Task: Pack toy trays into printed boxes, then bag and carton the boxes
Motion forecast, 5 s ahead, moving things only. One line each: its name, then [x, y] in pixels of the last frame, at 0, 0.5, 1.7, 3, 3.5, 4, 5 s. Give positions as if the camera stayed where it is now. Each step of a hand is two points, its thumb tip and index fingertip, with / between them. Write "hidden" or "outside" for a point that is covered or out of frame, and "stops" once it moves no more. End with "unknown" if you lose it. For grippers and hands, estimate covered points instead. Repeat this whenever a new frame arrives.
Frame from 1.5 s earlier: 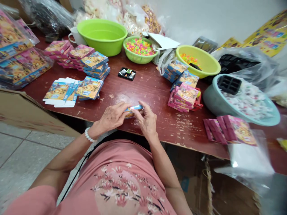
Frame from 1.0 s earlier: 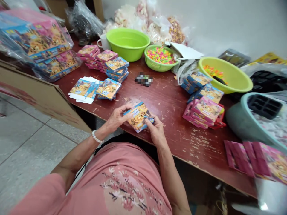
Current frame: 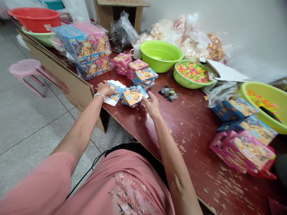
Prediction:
blue printed toy box: [113, 91] [111, 73] [146, 152] [157, 143] [149, 138] [149, 139] [153, 151]
left hand: [122, 82]/[108, 81] [107, 73]/[105, 71] [145, 168]/[165, 148] [156, 151]/[160, 142] [149, 142]/[149, 139] [150, 143]/[151, 141] [151, 147]/[152, 134]
right hand: [142, 95]/[144, 92] [141, 104]/[146, 96] [149, 170]/[141, 155] [160, 138]/[177, 128] [160, 132]/[159, 135] [164, 134]/[165, 133] [168, 149]/[168, 145]

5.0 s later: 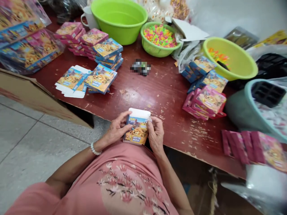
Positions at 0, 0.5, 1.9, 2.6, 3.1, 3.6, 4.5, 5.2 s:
blue printed toy box: [137, 129] [139, 134] [138, 139] [139, 140] [140, 138] [138, 138] [140, 141] [134, 116]
left hand: [133, 126]/[132, 113] [134, 121]/[136, 114] [142, 129]/[134, 129] [138, 132]/[139, 130] [137, 129]/[137, 130] [137, 128]/[137, 128] [134, 138]/[144, 134] [122, 113]/[126, 108]
right hand: [149, 122]/[150, 119] [151, 125]/[150, 123] [146, 131]/[144, 130] [175, 133]/[172, 127] [222, 108]/[224, 113] unknown

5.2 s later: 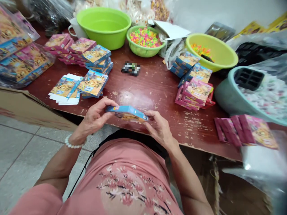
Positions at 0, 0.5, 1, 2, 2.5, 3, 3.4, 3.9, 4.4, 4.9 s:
blue printed toy box: [127, 113] [126, 111] [126, 108] [128, 110] [128, 110] [129, 111] [128, 111] [127, 124] [130, 136] [131, 136]
black tray filled with toys: [131, 69] [132, 67] [133, 72] [142, 111] [142, 112] [143, 112] hidden hidden hidden hidden
left hand: [115, 112]/[118, 107] [128, 122]/[127, 103] [128, 117]/[124, 97] [128, 121]/[129, 98] [130, 122]/[127, 99] [131, 123]/[129, 101] [131, 123]/[132, 105] [129, 122]/[122, 111] [126, 131]/[122, 124] [127, 128]/[124, 121]
right hand: [145, 121]/[142, 116] [135, 79]/[136, 65] [133, 81]/[135, 65] [141, 123]/[139, 100] [140, 124]/[140, 101] [145, 111]/[148, 108] [137, 113]/[138, 110] [138, 123]/[145, 112] [140, 131]/[141, 125] [142, 128]/[141, 129]

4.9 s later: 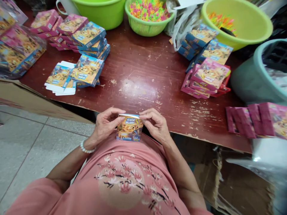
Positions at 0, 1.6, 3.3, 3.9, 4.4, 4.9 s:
blue printed toy box: [130, 127] [129, 129] [137, 102] [143, 100] [145, 99] [120, 82]
left hand: [125, 118]/[122, 111] [130, 116]/[124, 118] [133, 103]/[134, 102] [136, 103]/[137, 104] [135, 101]/[143, 97] [104, 77]/[101, 66]
right hand: [141, 119]/[140, 119] [137, 118]/[139, 120] [223, 94]/[228, 97] [143, 100]/[140, 98] [143, 99]/[150, 89] [130, 86]/[133, 81]

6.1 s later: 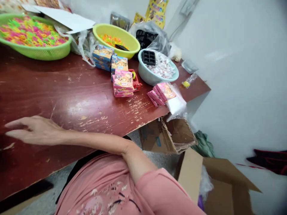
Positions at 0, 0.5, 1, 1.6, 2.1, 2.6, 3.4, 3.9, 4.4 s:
large white folding display carton: [65, 19] [65, 19] [65, 19] outside [9, 5] [77, 118] [77, 113] [71, 116] [76, 118]
right hand: outside/[4, 134] [79, 102]/[78, 98] unknown

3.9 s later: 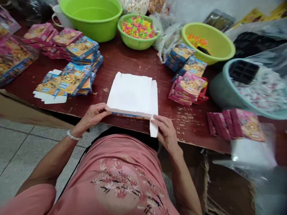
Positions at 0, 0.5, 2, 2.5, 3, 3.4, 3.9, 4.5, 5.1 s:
large white folding display carton: [133, 96] [134, 100] [132, 103] [125, 99] [136, 110] [135, 110] [137, 107] [136, 105] [135, 105]
left hand: [111, 112]/[109, 114] [114, 116]/[113, 119] [123, 123]/[122, 122] [132, 121]/[134, 117] [124, 125]/[126, 128] [119, 128]/[121, 129] [115, 125]/[124, 125] [116, 118]/[117, 119] [115, 119]/[116, 119]
right hand: [152, 129]/[151, 121] [151, 126]/[144, 126] [141, 130]/[141, 130] [153, 123]/[144, 121] [152, 122]/[146, 118] [151, 129]/[143, 121] [142, 126]/[141, 127] [160, 128]/[156, 125] [154, 127]/[147, 126]

